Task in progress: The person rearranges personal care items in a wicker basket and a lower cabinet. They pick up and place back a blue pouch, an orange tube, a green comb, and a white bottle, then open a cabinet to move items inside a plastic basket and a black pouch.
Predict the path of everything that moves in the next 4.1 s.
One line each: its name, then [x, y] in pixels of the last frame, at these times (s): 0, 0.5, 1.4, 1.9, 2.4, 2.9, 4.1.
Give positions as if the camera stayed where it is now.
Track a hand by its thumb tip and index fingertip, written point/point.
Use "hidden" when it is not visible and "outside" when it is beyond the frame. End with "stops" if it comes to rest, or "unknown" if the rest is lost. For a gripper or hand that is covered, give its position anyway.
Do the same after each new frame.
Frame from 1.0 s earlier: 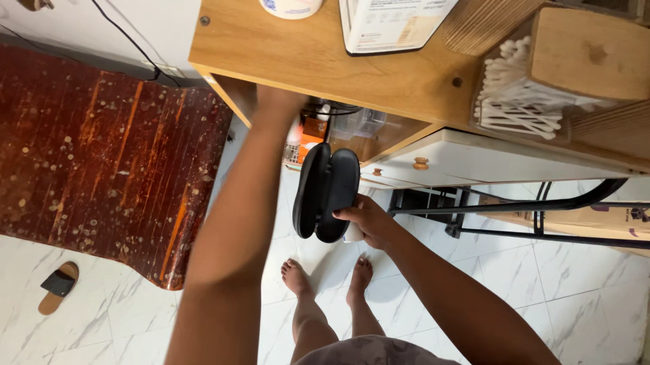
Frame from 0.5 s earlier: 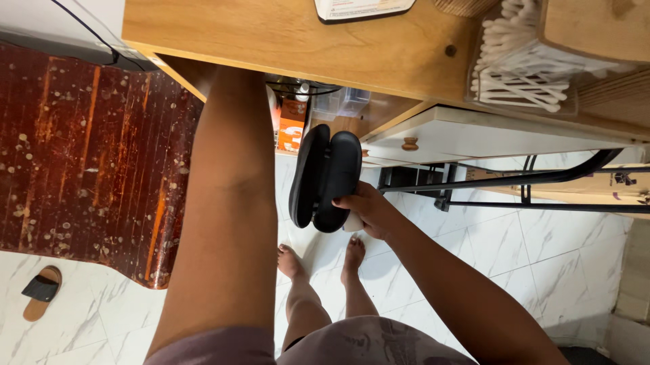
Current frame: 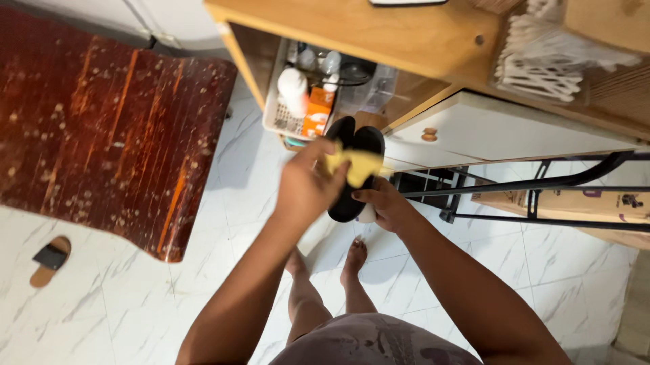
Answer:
black zippered glasses case: [352, 172] [360, 181] [322, 208] [341, 165] [340, 166] [357, 181] [309, 188]
yellow cleaning cloth: [354, 164] [348, 200] hidden hidden hidden hidden hidden
small white bottle: [368, 213] [364, 220] [357, 231] [355, 201] [353, 198] [360, 215] hidden
left hand: [338, 160]/[333, 147] [339, 221]/[342, 214] [312, 177]/[307, 184] [295, 199]/[301, 177] [298, 222]/[291, 227] [297, 226]/[293, 241] [285, 212]/[294, 226]
right hand: [357, 195]/[351, 180] [378, 193]/[337, 178] [324, 241]/[316, 204] [336, 175]/[330, 171] [342, 165]/[338, 161] [354, 212]/[341, 164] [328, 230]/[326, 178]

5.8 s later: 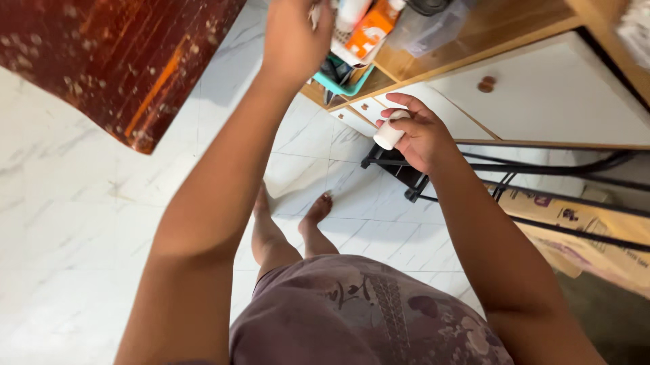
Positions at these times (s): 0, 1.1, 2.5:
teal plastic basket: [343, 77] [349, 93] [350, 103]
left hand: [328, 7]/[319, 7] [333, 139]/[324, 132] [326, 127]/[327, 130]
right hand: [396, 128]/[391, 101] [345, 150]/[346, 147] [380, 61]/[382, 54]

